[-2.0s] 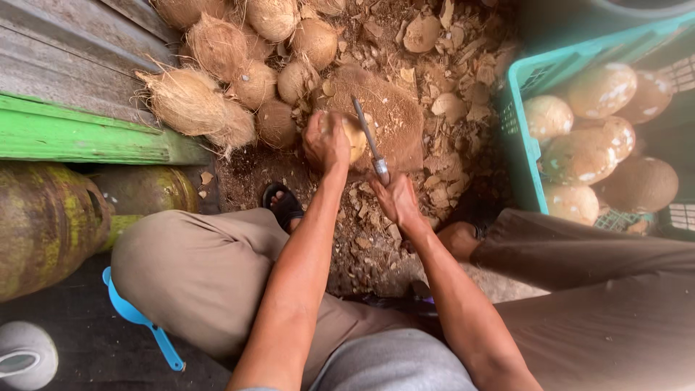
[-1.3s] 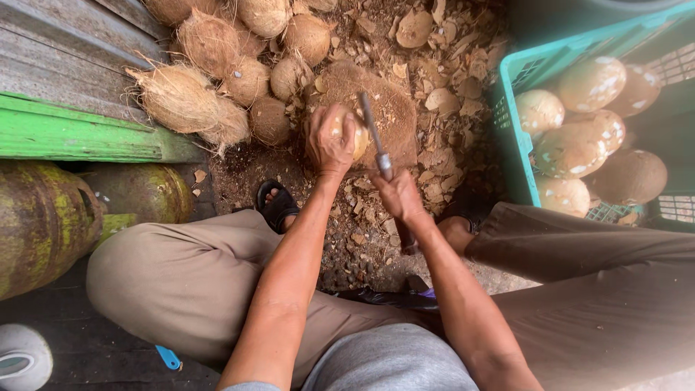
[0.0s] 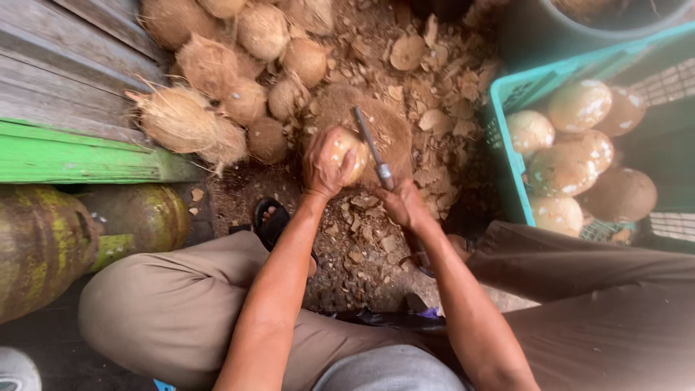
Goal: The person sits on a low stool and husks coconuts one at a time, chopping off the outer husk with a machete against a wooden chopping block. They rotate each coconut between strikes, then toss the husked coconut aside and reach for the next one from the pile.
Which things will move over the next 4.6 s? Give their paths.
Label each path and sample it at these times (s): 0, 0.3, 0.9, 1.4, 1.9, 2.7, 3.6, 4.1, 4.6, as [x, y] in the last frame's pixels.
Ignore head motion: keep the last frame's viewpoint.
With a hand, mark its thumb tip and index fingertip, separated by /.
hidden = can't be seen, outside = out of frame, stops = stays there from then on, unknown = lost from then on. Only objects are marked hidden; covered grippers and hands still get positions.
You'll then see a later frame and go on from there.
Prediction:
machete with wooden handle: [386, 175] [393, 170] [387, 170] [376, 172] [376, 175] [391, 172] [401, 166] [378, 176] [381, 180]
left hand: [354, 147]/[343, 130] [352, 149]/[339, 131] [330, 133]/[319, 127] [339, 132]/[324, 123] [340, 139]/[327, 126] [336, 139]/[322, 127] [339, 146]/[322, 133] [339, 147]/[324, 132] [335, 140]/[319, 130]
right hand: [372, 184]/[387, 200] [379, 182]/[388, 193] [375, 183]/[383, 196] [366, 185]/[374, 203] [368, 190]/[377, 200] [368, 182]/[376, 199] [382, 179]/[388, 198] [366, 192]/[366, 207] [366, 195]/[372, 202]

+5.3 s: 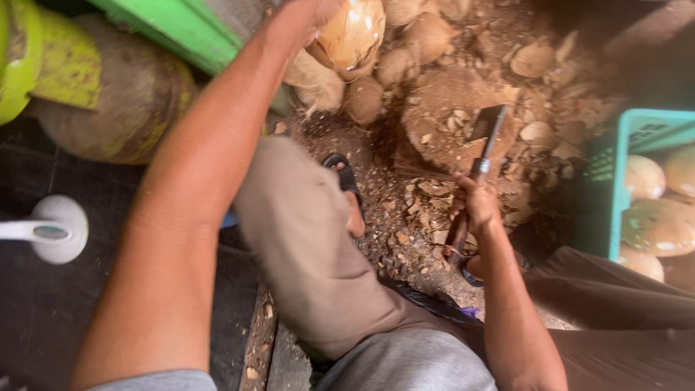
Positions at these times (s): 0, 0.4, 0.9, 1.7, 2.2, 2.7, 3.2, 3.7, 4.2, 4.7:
peeled pale coconut: [347, 33] [230, 164] [189, 195] [190, 194] [201, 196] [199, 197] [186, 190] [191, 190] [190, 187] [186, 193]
machete with wooden handle: [480, 168] [496, 170] [512, 166] [505, 167] [500, 172] [443, 159] [573, 158] [428, 136] [574, 170] [433, 154]
left hand: outside [232, 137]/[249, 143] [186, 187]/[189, 176] [230, 180]/[185, 175] [235, 185]/[192, 184] [219, 190]/[178, 187] [209, 186]/[172, 185] [211, 184]/[176, 189] [215, 184]/[181, 188] [166, 206]/[152, 205]
right hand: [456, 177]/[458, 180] [472, 178]/[484, 187] [488, 174]/[498, 185] [482, 177]/[491, 185] [475, 180]/[483, 188] [426, 171]/[429, 183] [540, 162]/[539, 174] [413, 149]/[416, 159] [542, 164]/[545, 181] [419, 162]/[426, 174]

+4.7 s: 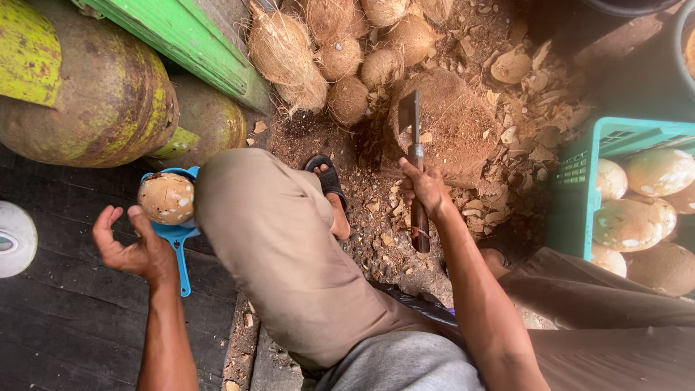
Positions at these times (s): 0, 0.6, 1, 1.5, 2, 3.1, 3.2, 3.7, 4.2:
machete with wooden handle: [416, 155] [515, 172] [477, 176] [480, 178] [470, 183] stops
left hand: [132, 210]/[116, 209] [368, 46]/outside [454, 26]/outside [527, 8]/outside [436, 44]/[454, 10] [388, 88]/[399, 27] [388, 88]/[400, 26] [386, 86]/[391, 26] [386, 88]/[390, 27]
right hand: [403, 163]/[409, 175] [492, 177]/[498, 189] [455, 180]/[461, 188] [458, 184]/[464, 194] [449, 186]/[453, 194] [446, 190]/[451, 200] stops

